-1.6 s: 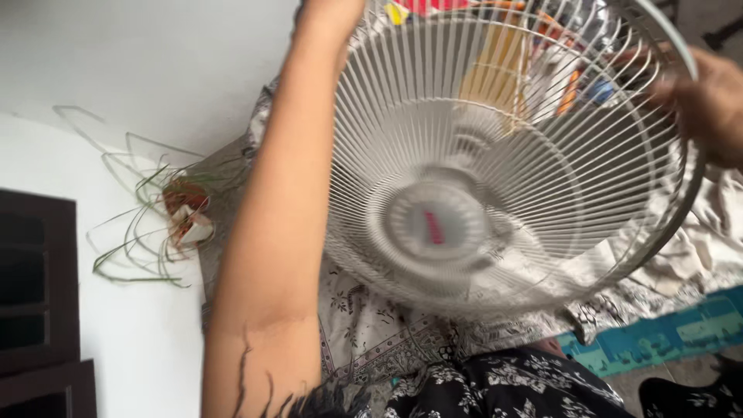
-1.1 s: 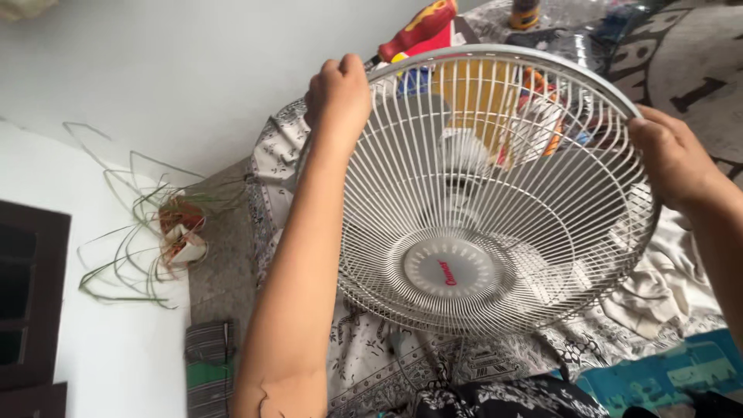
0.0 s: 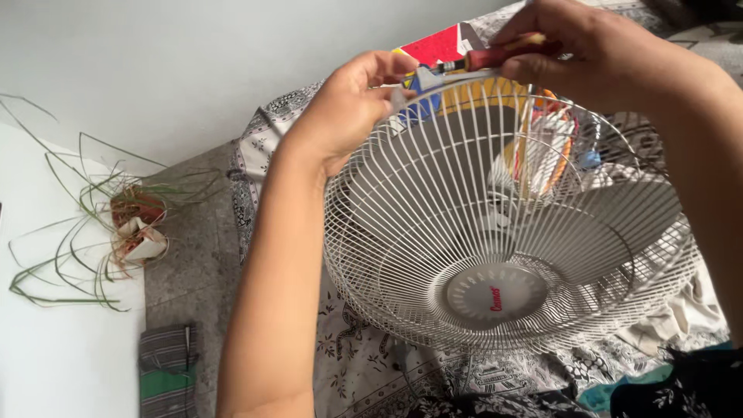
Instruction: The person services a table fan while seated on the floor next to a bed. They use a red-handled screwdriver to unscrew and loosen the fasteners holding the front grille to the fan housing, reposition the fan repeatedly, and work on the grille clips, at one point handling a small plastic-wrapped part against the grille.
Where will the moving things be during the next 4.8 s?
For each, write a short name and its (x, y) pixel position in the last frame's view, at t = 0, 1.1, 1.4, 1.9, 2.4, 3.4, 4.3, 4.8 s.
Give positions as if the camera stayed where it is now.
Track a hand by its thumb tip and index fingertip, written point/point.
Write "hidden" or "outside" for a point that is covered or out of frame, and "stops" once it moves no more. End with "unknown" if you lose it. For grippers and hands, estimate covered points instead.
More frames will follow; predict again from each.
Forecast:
white table fan with wire grille: (505, 215) (454, 169) (447, 159) (461, 160) (472, 162) (491, 153) (495, 146) (502, 152)
red-handled screwdriver: (488, 57) (462, 56) (468, 60) (506, 71) (505, 73) (510, 70) (511, 64) (509, 64)
left hand: (391, 96)/(412, 68) (371, 102)/(381, 93) (388, 101)/(398, 94) (412, 97)/(416, 87) (422, 105)/(426, 96) (436, 79)/(435, 71) (441, 68)/(440, 67) (438, 67)/(437, 66)
right hand: (505, 69)/(498, 49) (472, 54)/(462, 52) (482, 57)/(472, 48) (519, 70)/(505, 61) (516, 76)/(506, 63) (523, 78)/(508, 69) (519, 86)/(505, 70) (515, 85)/(507, 60)

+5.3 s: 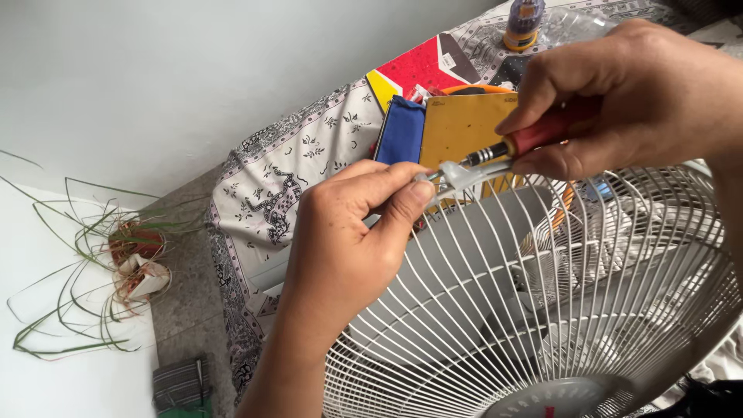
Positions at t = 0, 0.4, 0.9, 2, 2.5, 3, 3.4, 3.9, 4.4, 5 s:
red-handled screwdriver: (528, 139) (513, 143) (529, 141) (537, 134) (544, 113) (544, 125) (529, 150) (530, 139) (530, 157) (527, 161)
left hand: (428, 184)/(427, 172) (428, 196)/(421, 176) (436, 188)/(429, 175) (458, 226)/(432, 178) (457, 225)/(431, 184) (460, 229)/(431, 186) (437, 240)/(432, 190) (416, 237)/(417, 181) (413, 239)/(415, 187) (408, 239)/(408, 190)
right hand: (538, 168)/(523, 134) (526, 171)/(512, 139) (529, 174)/(526, 139) (534, 162)/(529, 122) (541, 138)/(550, 98) (536, 149)/(538, 117) (530, 179)/(505, 152) (527, 168)/(508, 132) (534, 189)/(502, 162) (535, 193)/(504, 164)

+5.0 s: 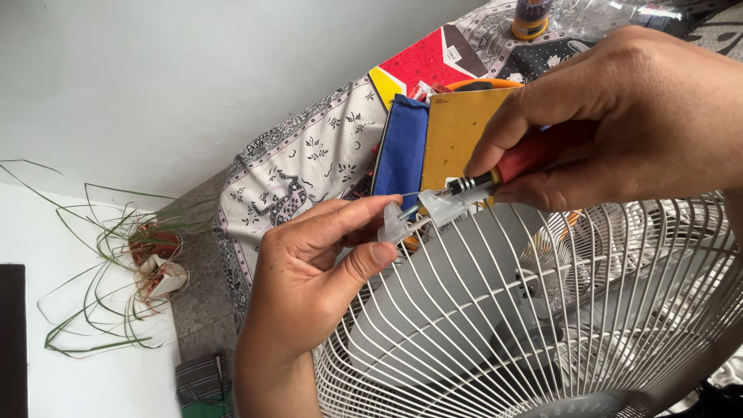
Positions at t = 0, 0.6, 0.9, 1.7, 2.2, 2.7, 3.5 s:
white table fan with wire grille: (528, 313) (527, 314) (526, 314) (501, 317) (487, 318) (487, 316) (491, 322)
red-handled screwdriver: (517, 165) (516, 164) (515, 167) (512, 173) (531, 150) (515, 158) (542, 142)
left hand: (392, 251)/(392, 200) (394, 252)/(396, 200) (405, 247)/(406, 200) (420, 247)/(415, 199) (418, 245)/(414, 200) (420, 242)/(415, 200) (425, 247)/(416, 202)
right hand: (526, 198)/(494, 168) (524, 198)/(493, 165) (518, 199)/(487, 173) (525, 188)/(489, 157) (539, 162)/(500, 148) (530, 178)/(498, 157) (551, 164)/(512, 138)

